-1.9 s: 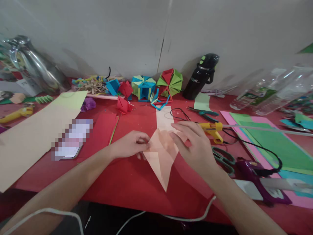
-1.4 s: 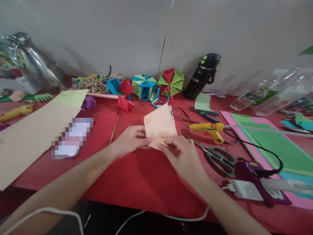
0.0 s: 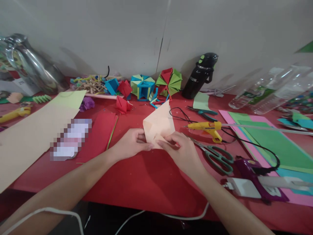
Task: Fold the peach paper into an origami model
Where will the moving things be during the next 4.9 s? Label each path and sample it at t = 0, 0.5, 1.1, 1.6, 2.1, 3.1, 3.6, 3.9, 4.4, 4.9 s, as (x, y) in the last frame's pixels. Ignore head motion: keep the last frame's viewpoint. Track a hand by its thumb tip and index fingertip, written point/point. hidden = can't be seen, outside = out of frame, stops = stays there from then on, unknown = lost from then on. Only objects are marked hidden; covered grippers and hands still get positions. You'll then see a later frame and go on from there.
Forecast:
folded peach origami paper: (159, 126) (159, 127) (160, 126) (146, 109) (144, 111) (144, 107) (145, 112) (150, 115) (144, 110) (156, 119)
left hand: (156, 148)/(157, 139) (157, 149)/(158, 141) (157, 149)/(157, 140) (151, 131)/(149, 120) (148, 131)/(146, 121) (146, 130)/(144, 119) (147, 130)/(145, 119) (151, 134)/(150, 123) (147, 129)/(144, 119) (148, 127)/(146, 128)
right hand: (160, 141)/(168, 148) (160, 142)/(167, 149) (159, 143)/(164, 148) (151, 127)/(155, 133) (166, 120)/(164, 127) (171, 121)/(169, 122) (171, 120)/(166, 126) (153, 128)/(153, 132) (171, 120)/(164, 126) (164, 122)/(161, 127)

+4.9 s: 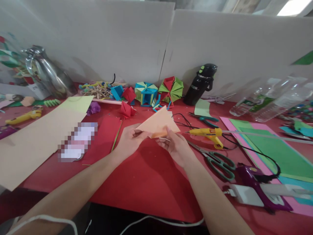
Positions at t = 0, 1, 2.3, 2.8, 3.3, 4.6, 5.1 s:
folded peach origami paper: (158, 124) (156, 135) (152, 135) (152, 137) (147, 140) (148, 142) (150, 138)
left hand: (152, 132)/(149, 132) (142, 137)/(141, 120) (150, 142)/(151, 123) (149, 134)/(151, 131) (142, 136)/(148, 136) (142, 135)/(146, 139) (142, 136)/(150, 134)
right hand: (166, 127)/(163, 132) (170, 131)/(171, 127) (156, 139)/(152, 139) (156, 141)/(149, 141) (156, 143)/(161, 123) (162, 148)/(147, 139) (166, 141)/(153, 132)

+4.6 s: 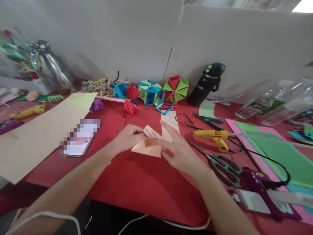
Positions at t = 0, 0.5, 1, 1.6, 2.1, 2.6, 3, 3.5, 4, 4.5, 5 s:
folded peach origami paper: (152, 142) (153, 138) (150, 143) (159, 142) (155, 142) (155, 140) (153, 137) (153, 139) (153, 140) (154, 149) (154, 144)
left hand: (145, 135)/(149, 139) (146, 135)/(153, 134) (144, 138)/(150, 138) (151, 142)/(152, 142) (150, 147)/(149, 140) (151, 142)/(152, 138) (149, 138)/(154, 136) (152, 140)/(155, 137) (153, 139)/(156, 139) (153, 153)/(152, 152) (148, 146)/(148, 148)
right hand: (165, 148)/(151, 139) (170, 141)/(157, 132) (164, 145)/(155, 141) (164, 140)/(166, 122) (159, 151)/(162, 126) (162, 145)/(163, 127) (159, 147)/(160, 133) (164, 141)/(159, 129) (168, 143)/(160, 138) (162, 148)/(167, 152) (162, 146)/(171, 118)

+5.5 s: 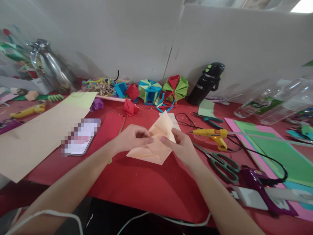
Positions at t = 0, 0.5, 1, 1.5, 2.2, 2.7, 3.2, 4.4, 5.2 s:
folded peach origami paper: (156, 141) (154, 135) (153, 134) (151, 133) (155, 133) (153, 136) (160, 131) (159, 130) (158, 131)
left hand: (154, 141)/(149, 143) (152, 134)/(147, 136) (154, 134)/(151, 122) (159, 128)/(156, 132) (165, 138)/(159, 137) unknown
right hand: (160, 138)/(160, 133) (168, 133)/(165, 127) (165, 134)/(162, 134) (160, 138)/(155, 133) (164, 135)/(159, 138) (167, 133)/(161, 139) (177, 126)/(172, 135) stops

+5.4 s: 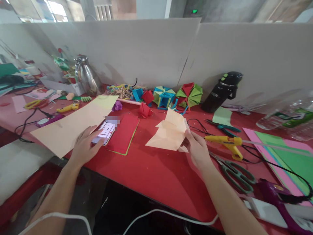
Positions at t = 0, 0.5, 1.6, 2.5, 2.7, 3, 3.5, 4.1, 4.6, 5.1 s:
left hand: (102, 138)/(103, 131) (91, 138)/(94, 136) (98, 137)/(100, 133) (117, 127)/(117, 121) (112, 125)/(114, 118) (96, 133)/(99, 126) (94, 138)/(99, 133) (91, 138)/(97, 131) (96, 139)/(102, 133) (94, 142)/(103, 136)

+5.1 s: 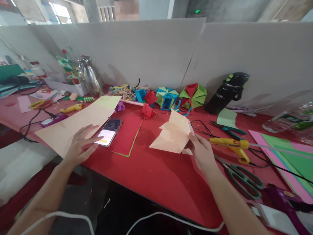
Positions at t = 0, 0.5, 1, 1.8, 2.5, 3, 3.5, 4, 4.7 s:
folded peach origami paper: (173, 134) (174, 134) (187, 143) (187, 137) (192, 139) (195, 138) (195, 138) (197, 137) (198, 137)
left hand: (97, 144)/(105, 138) (106, 140)/(112, 131) (187, 133)/(186, 125) (179, 135)/(181, 129) (180, 134)/(184, 131) (184, 136)/(187, 130) (184, 134)/(185, 130) (184, 137)/(188, 129) (184, 136)/(184, 128)
right hand: (189, 132)/(186, 141) (191, 132)/(187, 139) (204, 134)/(195, 137) (190, 136)/(193, 131) (190, 136)/(192, 133) (193, 135)/(197, 132) (192, 136)/(198, 132) (194, 135)/(199, 131) (195, 134)/(199, 130)

